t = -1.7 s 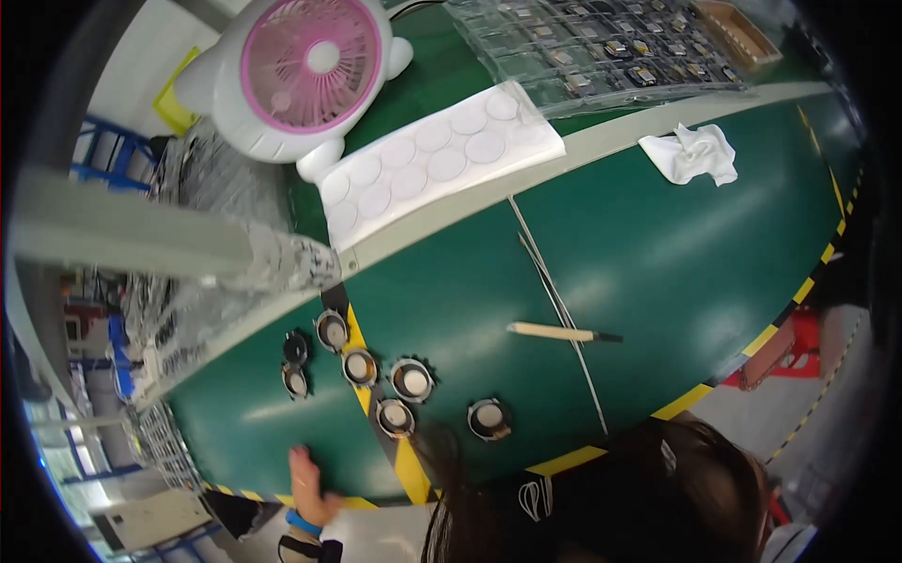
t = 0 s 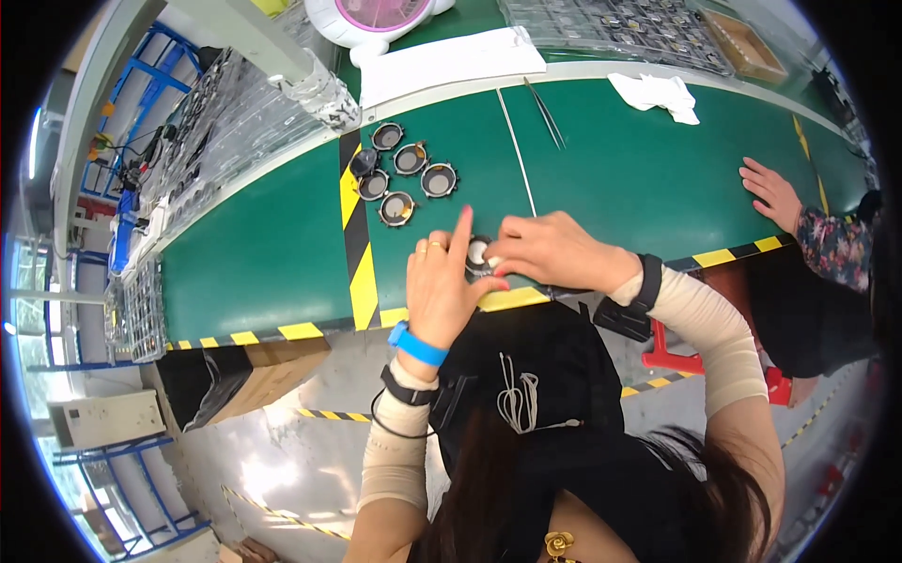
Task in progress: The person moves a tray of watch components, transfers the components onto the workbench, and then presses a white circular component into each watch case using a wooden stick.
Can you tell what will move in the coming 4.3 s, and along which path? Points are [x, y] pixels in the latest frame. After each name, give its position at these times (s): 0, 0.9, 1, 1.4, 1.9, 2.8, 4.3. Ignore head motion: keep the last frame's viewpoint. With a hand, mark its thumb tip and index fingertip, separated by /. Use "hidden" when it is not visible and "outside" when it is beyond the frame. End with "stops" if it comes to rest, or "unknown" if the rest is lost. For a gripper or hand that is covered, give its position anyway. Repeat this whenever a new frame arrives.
wooden stick with black tip: hidden [516, 268] [506, 266] [518, 269] [537, 260] hidden hidden
round watch case: [481, 255] [476, 252] [474, 254] [481, 252] [494, 252] [483, 253] [479, 235]
left hand: [494, 272]/[459, 205] [493, 285]/[466, 206] [496, 285]/[462, 206] [499, 276]/[466, 205] [499, 291]/[486, 236] [495, 286]/[479, 235] [489, 268]/[472, 226]
right hand: [507, 268]/[496, 256] [493, 250]/[486, 230] [491, 250]/[484, 232] [504, 251]/[496, 243] [523, 254]/[515, 232] [496, 269]/[490, 254] [495, 256]/[486, 241]

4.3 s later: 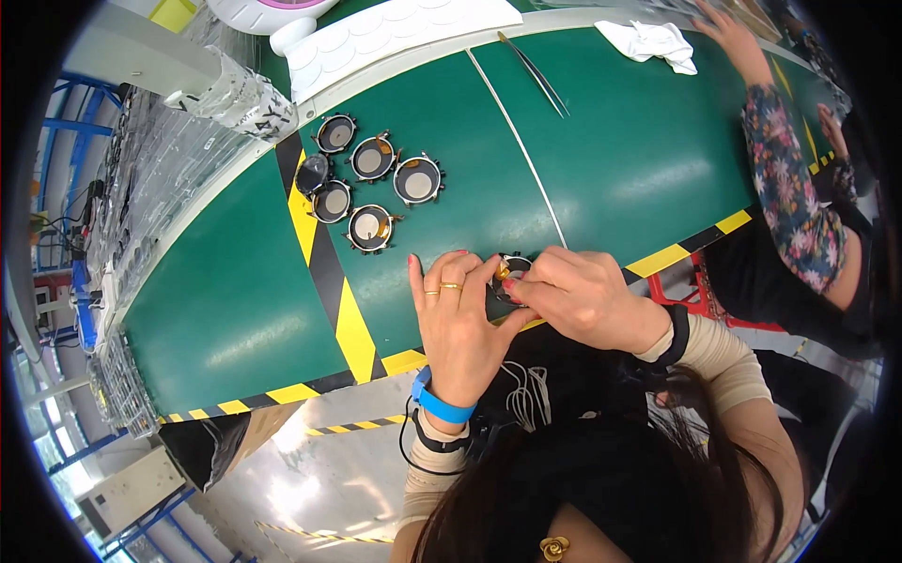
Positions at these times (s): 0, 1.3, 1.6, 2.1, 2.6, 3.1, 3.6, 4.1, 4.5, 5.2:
right hand: [531, 295]/[521, 281] [516, 287]/[522, 279] [514, 289]/[520, 281] [525, 296]/[526, 287] [515, 283]/[523, 277] [517, 287]/[522, 278] [524, 295]/[532, 290] [512, 286]/[523, 278] [521, 293]/[529, 286] [527, 292]/[523, 286]

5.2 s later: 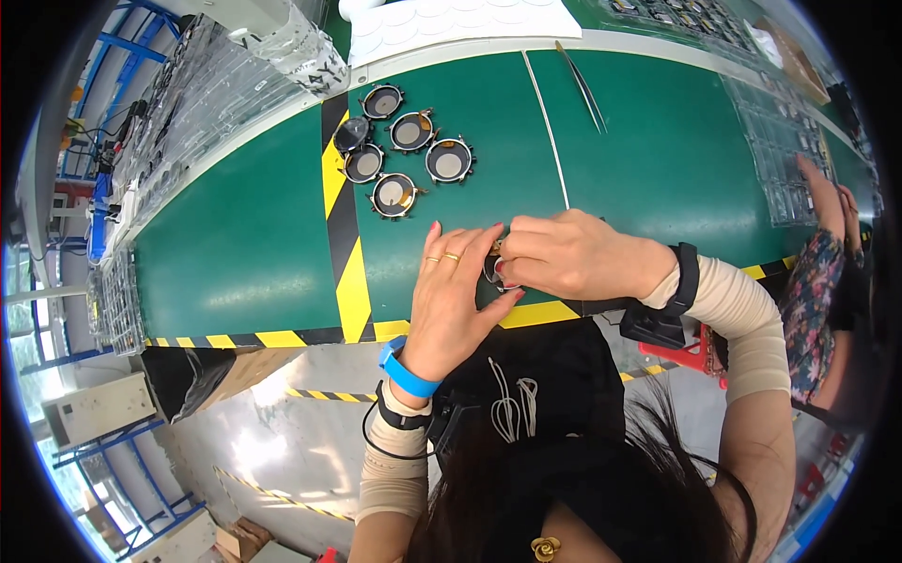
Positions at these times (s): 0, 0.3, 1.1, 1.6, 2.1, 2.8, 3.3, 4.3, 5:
wooden stick with black tip: hidden hidden hidden hidden [559, 252] [537, 239] [513, 271] hidden hidden
round watch case: [505, 265] [505, 268] [510, 270] [516, 265] [513, 273] [516, 283] [504, 271] [497, 256] [502, 257]
left hand: [509, 290]/[500, 227] [506, 292]/[500, 224] [470, 286]/[486, 276] [488, 297]/[499, 294] [292, 260]/[308, 261] [286, 252]/[283, 251] [491, 304]/[449, 232] [506, 286]/[466, 201] [509, 281]/[475, 205]
right hand: [525, 274]/[522, 266] [527, 280]/[523, 272] [531, 308]/[536, 281] [527, 301]/[536, 276] [533, 262]/[541, 244] [550, 241]/[529, 227] [513, 274]/[511, 263] [511, 261]/[506, 253] [515, 264]/[510, 256]

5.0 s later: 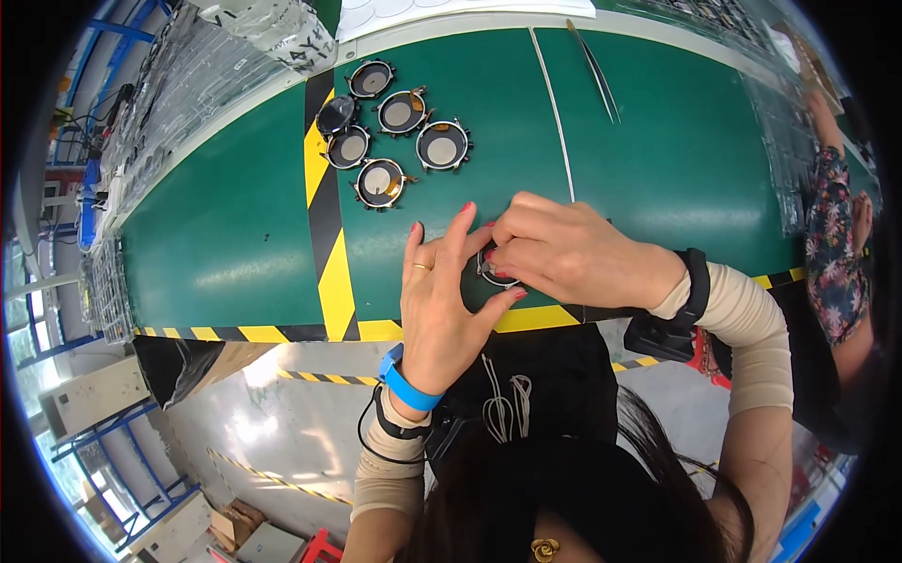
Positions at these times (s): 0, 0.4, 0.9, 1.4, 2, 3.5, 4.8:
round watch case: [500, 263] [501, 266] [537, 249] [571, 232] [584, 230] [531, 245] [492, 249]
left hand: [507, 287]/[471, 204] [511, 292]/[474, 213] [517, 280]/[519, 251] [552, 260]/[558, 242] [582, 266]/[583, 257] [393, 276]/[328, 231] [413, 261]/[361, 212]
right hand: [514, 271]/[509, 262] [522, 278]/[513, 268] [567, 262]/[571, 248] [601, 246]/[610, 232] [594, 286]/[606, 236] [560, 216]/[554, 196] [526, 291]/[522, 272]

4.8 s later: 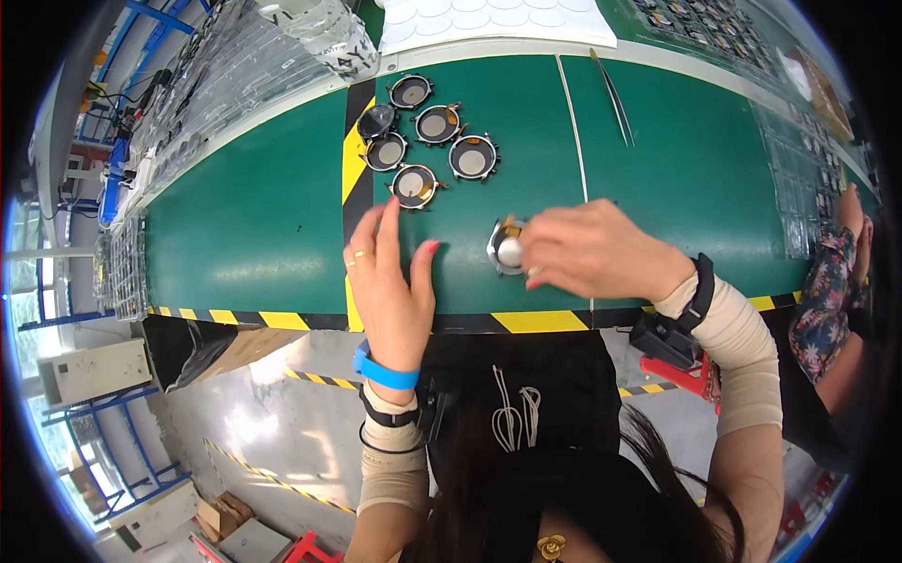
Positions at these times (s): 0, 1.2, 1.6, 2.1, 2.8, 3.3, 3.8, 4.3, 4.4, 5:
wooden stick with black tip: hidden [508, 224] [491, 288] [572, 171] [502, 224] [497, 242] [492, 258] [488, 273] [485, 275] [547, 223]
round watch case: [512, 246] [545, 164] stops
round watch case: [414, 186] [414, 186] [464, 267] [551, 152] stops
round watch case: [472, 158] [472, 158] [472, 158] [472, 158] [466, 198] [484, 255] stops
left hand: [441, 251]/[401, 201] [435, 309]/[382, 241] [377, 278]/[368, 248] [396, 265]/[392, 235] [471, 245]/[418, 172] [486, 287]/[451, 207] [488, 283]/[451, 205] [479, 279]/[448, 205] [477, 279]/[447, 205] [491, 285]/[440, 207]
right hand: [540, 284]/[538, 265] [495, 235]/[491, 216] [479, 296]/[483, 272] [547, 187]/[558, 163] [509, 233]/[492, 211] [496, 256]/[487, 247] [493, 255]/[489, 248] [481, 274]/[479, 256] [480, 274]/[477, 258] [502, 241]/[518, 227]

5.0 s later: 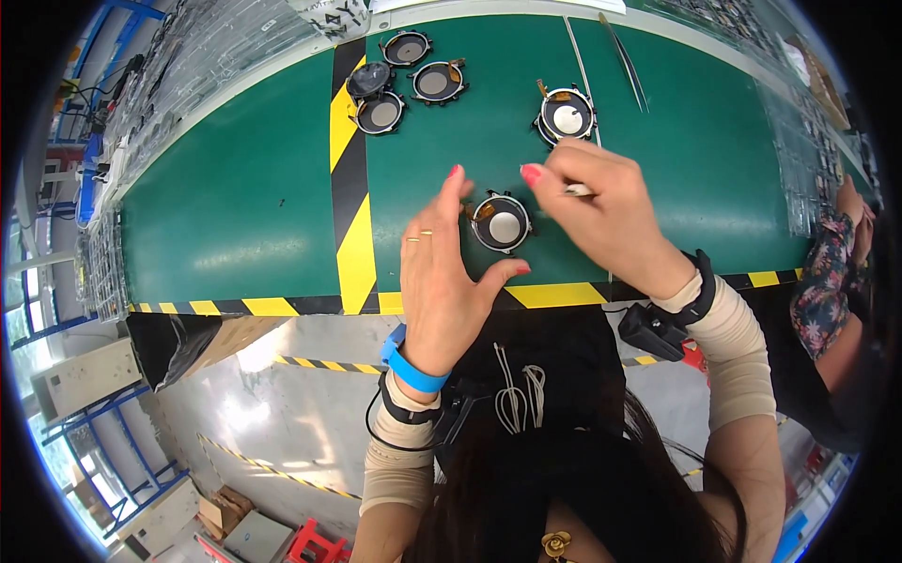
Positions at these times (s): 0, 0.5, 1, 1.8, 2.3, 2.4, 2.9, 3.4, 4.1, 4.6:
wooden stick with black tip: [579, 190] [534, 261] [527, 257] [609, 194] [514, 256] [495, 261] [520, 246] [545, 231] [489, 258] hidden
round watch case: [500, 222] [497, 223] [500, 224] [565, 119] stops
round watch case: [438, 82] [438, 82] [438, 82] [441, 109] [466, 256] [468, 260] [465, 258] stops
left hand: [512, 261]/[456, 171] [453, 266]/[427, 225] [432, 259]/[430, 241] [441, 176]/[448, 134] [462, 298]/[421, 207] [465, 301]/[427, 204] [473, 292]/[439, 195] [475, 298]/[431, 197] [460, 289]/[428, 197] [456, 284]/[420, 196]
right hand: [527, 210]/[546, 194] [499, 276]/[531, 229] [499, 254]/[525, 223] [578, 195]/[566, 170] [537, 263]/[508, 241] [512, 269]/[488, 248] [472, 265]/[466, 250] [529, 240]/[531, 215] [495, 261]/[490, 244] [470, 257]/[461, 242]

